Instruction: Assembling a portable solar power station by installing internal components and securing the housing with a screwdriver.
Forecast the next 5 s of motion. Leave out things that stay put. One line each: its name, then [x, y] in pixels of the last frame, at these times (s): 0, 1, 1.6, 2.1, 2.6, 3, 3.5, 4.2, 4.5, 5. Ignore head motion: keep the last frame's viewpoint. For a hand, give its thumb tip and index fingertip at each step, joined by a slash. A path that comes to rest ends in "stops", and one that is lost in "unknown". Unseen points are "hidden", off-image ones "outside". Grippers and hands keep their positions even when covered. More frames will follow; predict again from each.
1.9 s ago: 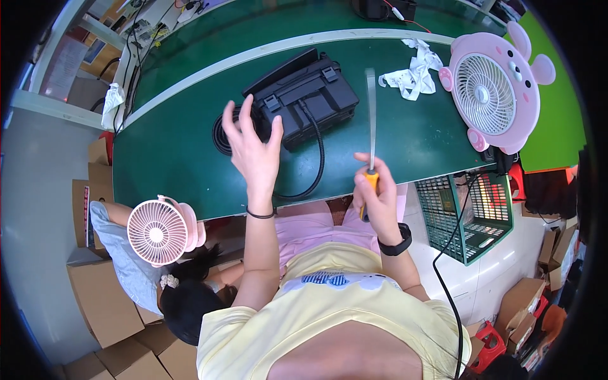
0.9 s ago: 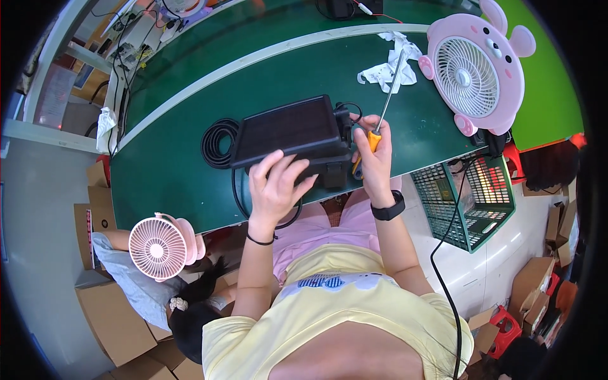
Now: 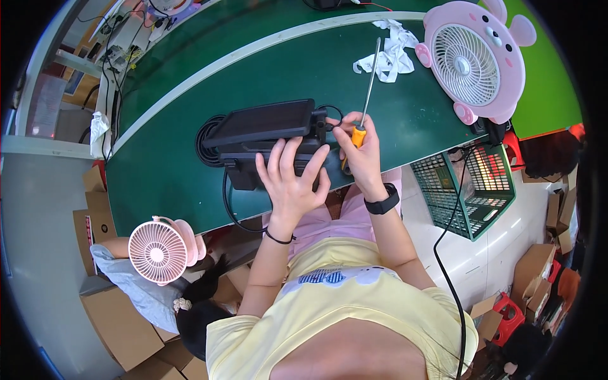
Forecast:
yellow-handled screwdriver: [363, 118] [388, 123] [391, 136] [407, 145] [402, 126] [400, 124] [364, 106] [353, 128] [359, 149] [359, 149]
black solar power case: [271, 142] [152, 135] [158, 125] stops
black solar power case: [334, 3] [334, 3] [334, 3] outside [297, 13] [283, 103] [275, 128] [282, 152] [290, 153] [293, 152]
coiled black cable: hidden hidden hidden hidden hidden hidden hidden [284, 153] [288, 167] [252, 139]
red wire with white connector: outside outside outside outside [330, 28] [320, 128] [257, 218] stops
left hand: [319, 168]/[327, 147] [194, 114]/[188, 95] [314, 34]/[302, 14] [318, 25]/[306, 20] [300, 64]/[290, 66] [289, 170]/[282, 172] [276, 175]/[266, 160] [257, 159]/[241, 128] [283, 190]/[261, 144] [251, 166]/[221, 161]
right hand: [336, 128]/[345, 120] [371, 126]/[371, 119] [372, 141]/[373, 137] [383, 142]/[384, 141] [382, 130]/[381, 126] [382, 123]/[382, 117] [342, 112]/[348, 112] [335, 155]/[343, 132] [345, 175]/[349, 147] [348, 173]/[351, 141]

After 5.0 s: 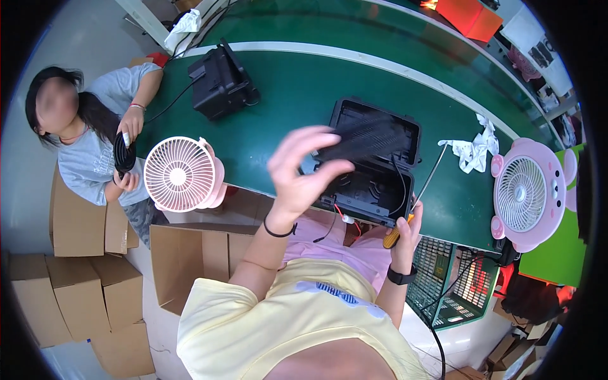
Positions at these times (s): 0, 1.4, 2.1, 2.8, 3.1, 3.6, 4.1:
coiled black cable: [366, 141] [266, 114] stops
red wire with white connector: [347, 218] [300, 173] [292, 159] [340, 165] [326, 147] [344, 172] [377, 193]
left hand: [347, 162]/[332, 139] [316, 179]/[317, 162] [300, 157]/[303, 140] [341, 175]/[342, 155] [322, 156]/[328, 133] [330, 182]/[350, 166] [385, 182]/[376, 181]

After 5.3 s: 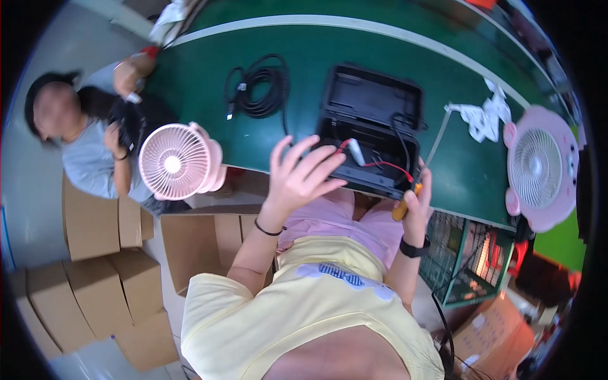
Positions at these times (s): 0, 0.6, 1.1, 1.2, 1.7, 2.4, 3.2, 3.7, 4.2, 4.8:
yellow-handled screwdriver: [423, 175] [423, 174] [423, 174] [433, 174] [449, 118] [465, 119] [470, 143] [446, 147] [447, 145] [447, 164]
black solar power case: [369, 138] [370, 140] [367, 141] [367, 143] [373, 153] [379, 122] [376, 131] [372, 123] stops
left hand: [343, 179]/[341, 157] [347, 183]/[323, 168] [381, 201]/[402, 181] [379, 198]/[400, 184] [378, 206]/[395, 199] [387, 190]/[406, 178] [345, 180]/[339, 164] [347, 153]/[319, 129] [351, 161]/[336, 129] [343, 139]/[332, 135]
right hand: [407, 190]/[420, 158] [403, 195]/[410, 169] [403, 193]/[412, 171] [423, 178]/[425, 166] [428, 118]/[439, 114] [439, 115]/[450, 122] [438, 134]/[446, 145] [422, 145]/[427, 155] [421, 142]/[425, 151] [430, 150]/[433, 144]

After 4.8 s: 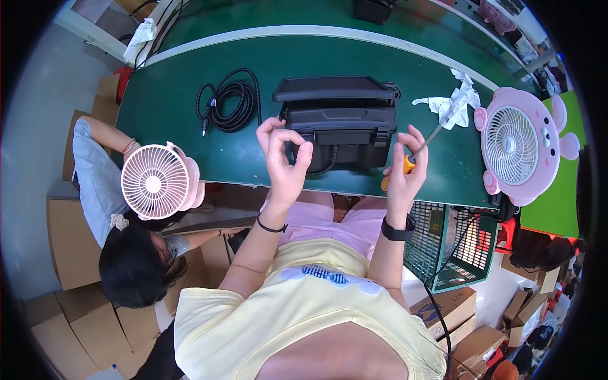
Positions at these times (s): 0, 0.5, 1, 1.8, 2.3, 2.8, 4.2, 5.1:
yellow-handled screwdriver: [416, 154] [402, 147] [412, 136] [397, 111] [396, 103] [379, 142] [370, 155] [361, 154]
black solar power case: [337, 123] [335, 122] [337, 122] [334, 106] [332, 97] [316, 88] stops
left hand: [311, 144]/[299, 142] [308, 144]/[297, 143] [310, 139]/[296, 137] [306, 109]/[279, 80] [306, 101]/[280, 75] [287, 95]/[270, 85] [280, 98]/[267, 87] [280, 99]/[267, 88]
right hand: [397, 143]/[400, 137] [384, 156]/[383, 139] [380, 136]/[388, 130] [378, 109]/[386, 93] [373, 97]/[382, 83] [378, 160]/[388, 144] [376, 181]/[372, 162] [369, 177]/[370, 158]

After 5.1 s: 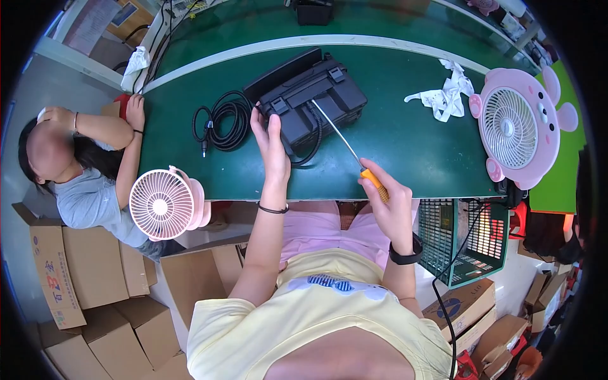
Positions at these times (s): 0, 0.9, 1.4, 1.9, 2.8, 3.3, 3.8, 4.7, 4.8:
yellow-handled screwdriver: [356, 159] [345, 161] [355, 167] [405, 149] [410, 132] [399, 123] [393, 127] [383, 133] [380, 132]
black solar power case: [308, 99] [306, 98] [306, 104] [309, 103] [320, 149] [321, 137] [283, 104] [195, 88] [195, 88]
left hand: [271, 114]/[259, 105] [272, 115]/[256, 104] [281, 124]/[252, 108] [321, 96]/[311, 66] [358, 206]/[371, 171] [364, 185]/[374, 143] [335, 129]/[326, 84] [256, 73]/[260, 54] [280, 65]/[272, 44]
right hand: [366, 181]/[366, 162] [358, 190]/[355, 166] [367, 190]/[363, 169] [398, 177]/[406, 157] [386, 147]/[398, 133] [382, 142]/[392, 129] unknown

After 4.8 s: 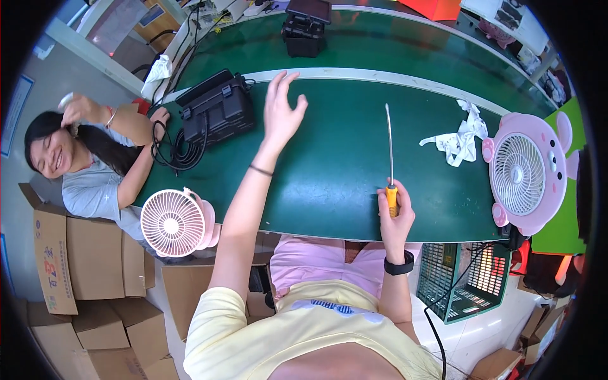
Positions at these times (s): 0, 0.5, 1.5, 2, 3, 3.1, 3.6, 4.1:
yellow-handled screwdriver: [391, 174] [392, 180] [388, 170] [390, 166] [419, 170] [421, 169] [431, 185] [436, 212]
black solar power case: [306, 28] [306, 28] [282, 30] [286, 52] [372, 186] [377, 188] [360, 185] [363, 171]
left hand: [301, 97]/[295, 75] [307, 68]/[287, 46] [294, 58]/[284, 55] [300, 79]/[293, 75] [339, 156]/[336, 120] [339, 163]/[339, 133] [316, 110]/[304, 92] [339, 133]/[340, 115]
right hand: [383, 194]/[392, 179] [383, 199]/[391, 184] [380, 191]/[389, 179] [382, 184]/[388, 171] [404, 180]/[406, 169] [405, 181]/[407, 169] [412, 191]/[416, 185] [411, 212]/[416, 208]

